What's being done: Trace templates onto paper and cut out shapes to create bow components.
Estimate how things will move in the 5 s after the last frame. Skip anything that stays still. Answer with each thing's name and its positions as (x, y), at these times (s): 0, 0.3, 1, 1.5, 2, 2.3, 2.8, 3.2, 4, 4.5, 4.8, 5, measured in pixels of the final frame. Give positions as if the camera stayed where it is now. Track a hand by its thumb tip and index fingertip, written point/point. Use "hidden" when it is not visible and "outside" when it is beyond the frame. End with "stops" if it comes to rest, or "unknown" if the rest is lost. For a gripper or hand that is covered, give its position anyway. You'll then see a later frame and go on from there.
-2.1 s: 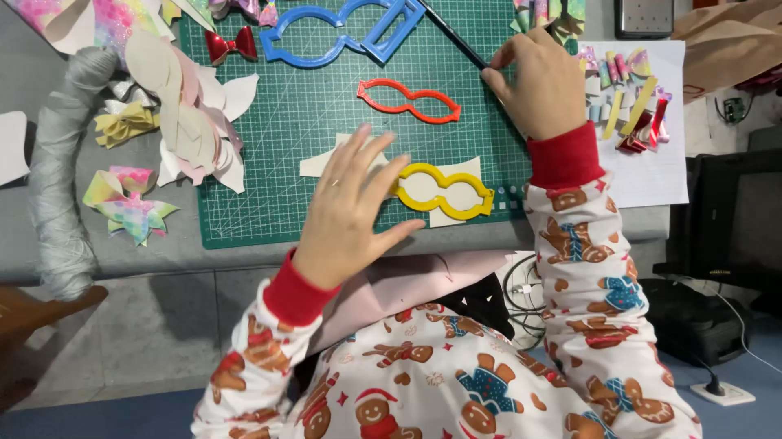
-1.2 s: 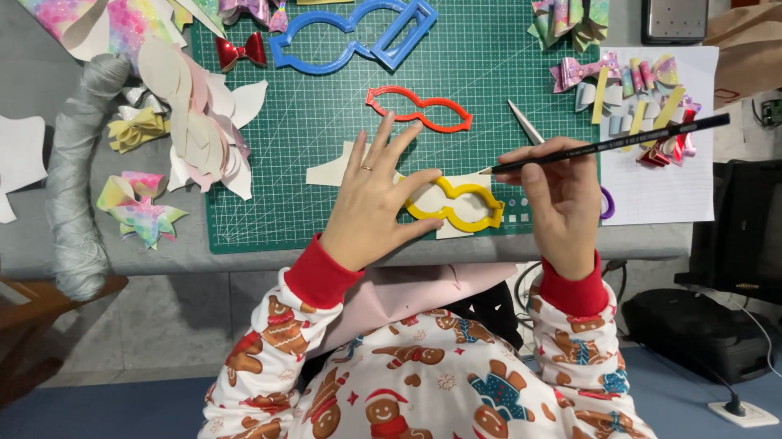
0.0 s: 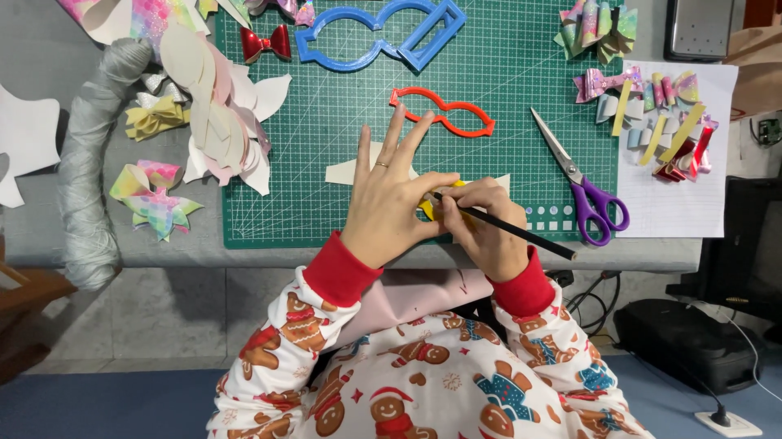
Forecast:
black pencil: (505, 226) (503, 220) (528, 190) (546, 168) (567, 178) (517, 200) (517, 224) (532, 257) (572, 214) (566, 263) (575, 256) (578, 251)
right hand: (443, 205)/(464, 203) (442, 206)/(461, 204) (462, 205)/(477, 200) (483, 193)/(494, 189) (490, 190)/(509, 185) (453, 193)/(473, 190) (461, 196)/(475, 199) (474, 214)/(493, 218) (503, 197)/(524, 200) (514, 218)/(531, 224) (520, 221)/(538, 224) (521, 222)/(538, 222)

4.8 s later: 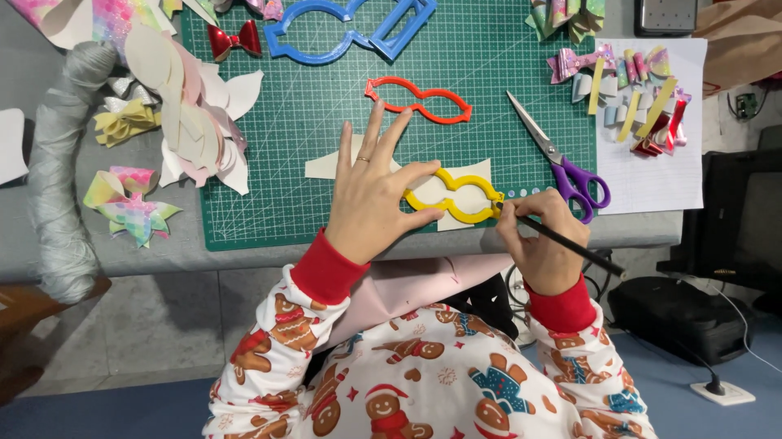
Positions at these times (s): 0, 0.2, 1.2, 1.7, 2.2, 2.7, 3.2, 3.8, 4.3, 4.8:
black pencil: (561, 240) (564, 235) (561, 180) (588, 171) (558, 244) (522, 237) (578, 238) (574, 207) (562, 201) (545, 209)
right hand: (506, 208)/(523, 210) (507, 209)/(523, 208) (494, 198)/(508, 194) (519, 185)/(536, 178) (520, 202)/(515, 189) (492, 221)/(504, 186) (528, 202)/(536, 189) (505, 202)/(536, 198) (497, 198)/(525, 192) (482, 206)/(502, 203)

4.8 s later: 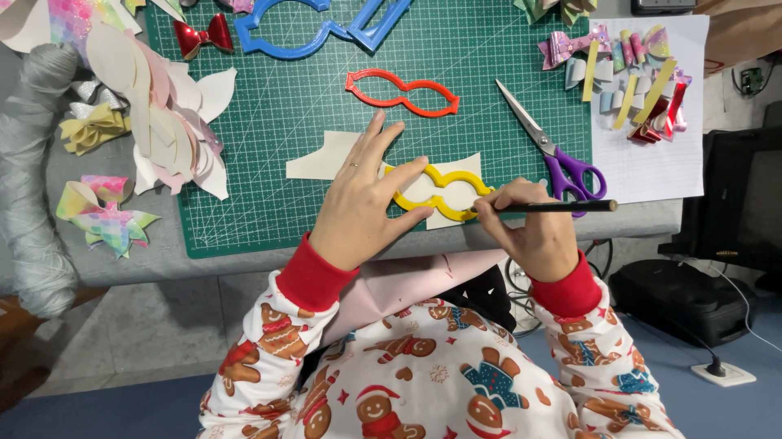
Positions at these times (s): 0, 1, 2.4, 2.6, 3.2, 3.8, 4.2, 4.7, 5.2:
black pencil: (544, 207) (491, 297) (462, 184) (446, 190) stops
yellow bow template: (439, 193) (421, 296) (457, 31) stops
red bow template: (402, 93) (402, 93) (360, 168) (350, 179) stops
left hand: (431, 209)/(426, 167) (419, 304)/(409, 260) (393, 267)/(370, 217) (395, 264)/(370, 216) stops
right hand: (477, 205)/(498, 202) (436, 300)/(438, 254) (420, 181)/(426, 164) (411, 183)/(414, 168) (410, 177)/(413, 166) stops

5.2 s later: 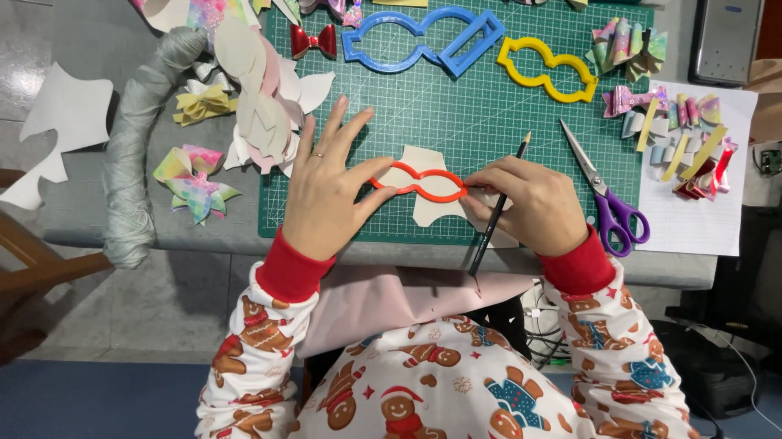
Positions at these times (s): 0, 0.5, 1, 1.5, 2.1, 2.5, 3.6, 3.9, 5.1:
black pencil: (500, 205) (558, 201) (457, 172) (452, 184) (472, 157) (497, 135) (462, 179) (485, 199) (533, 193)
right hand: (468, 192)/(472, 182) (518, 164)/(482, 164) (397, 171)/(419, 168) (392, 173)/(414, 173) (417, 171)/(431, 167) (442, 159)/(457, 157) (402, 180)/(422, 172) (428, 183)/(444, 184) (479, 187)/(493, 183)

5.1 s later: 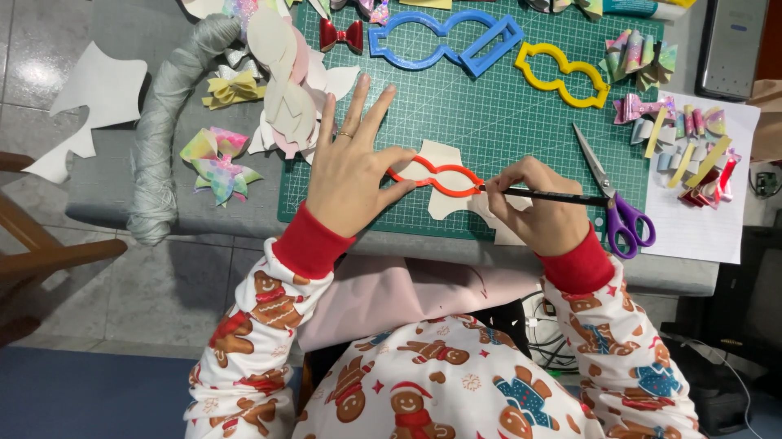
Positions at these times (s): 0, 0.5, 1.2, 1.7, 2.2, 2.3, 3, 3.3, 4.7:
black pencil: (544, 195) (517, 180) (545, 157) (650, 227) (704, 275) (706, 278) (690, 280) (692, 299) (514, 258)
red bow template: (433, 176) (432, 176) (431, 173) (423, 167) (441, 107) (458, 119) (509, 112) stops
blue rectangular template: (491, 46) (491, 46) (491, 46) (491, 46) (491, 46) (491, 46) (485, 47) (491, 129) (460, 237)
left hand: (412, 184)/(410, 160) (410, 184)/(406, 163) (411, 181)/(407, 160) (407, 176)/(399, 152) (416, 115)/(406, 93) (436, 126)/(426, 103) (465, 59)/(450, 31) (453, 143)/(447, 121) (433, 246)/(425, 211)
right hand: (490, 188)/(504, 184) (455, 178)/(476, 178) (490, 176)/(501, 165) (571, 208)/(604, 203) (623, 239)/(660, 245) (615, 238)/(650, 243) (605, 245)/(635, 247) (624, 244)/(633, 235) (468, 246)/(472, 226)

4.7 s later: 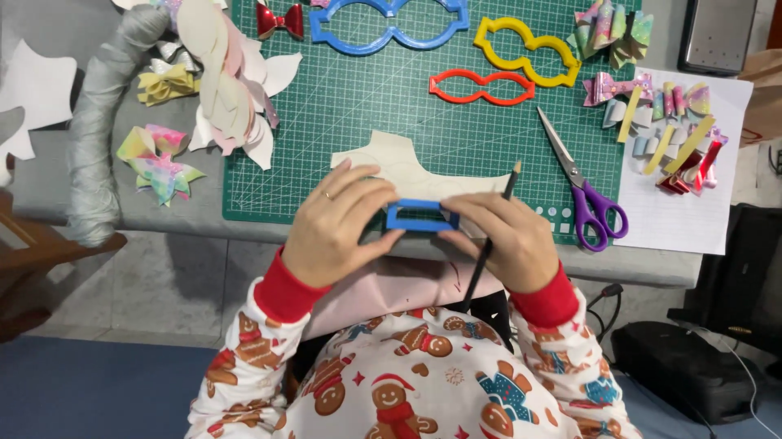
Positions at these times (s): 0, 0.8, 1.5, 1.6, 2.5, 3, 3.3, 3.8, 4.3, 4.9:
black pencil: (491, 237) (478, 202) (481, 198) (482, 196) (544, 226) (547, 220) (549, 219) (553, 225) (614, 220) (553, 223)
blue rectangular template: (422, 216) (401, 192) (403, 192) (403, 192) (483, 188) (490, 180) (493, 178) (493, 181) stops
left hand: (408, 225)/(398, 190) (404, 210)/(395, 166) (404, 209)/(394, 176) (404, 208)/(394, 175) (464, 203)/(459, 169) (478, 199)/(474, 162) (480, 197)/(474, 164) (480, 194)/(473, 167) stops
right hand: (445, 225)/(448, 205) (437, 191)/(436, 163) (442, 191)/(437, 165) (441, 192)/(436, 165) (497, 203)/(520, 179) (501, 203)/(523, 178) (502, 203)/(525, 179) (510, 203)/(526, 178) (545, 198)/(584, 199) (494, 189)/(514, 199)

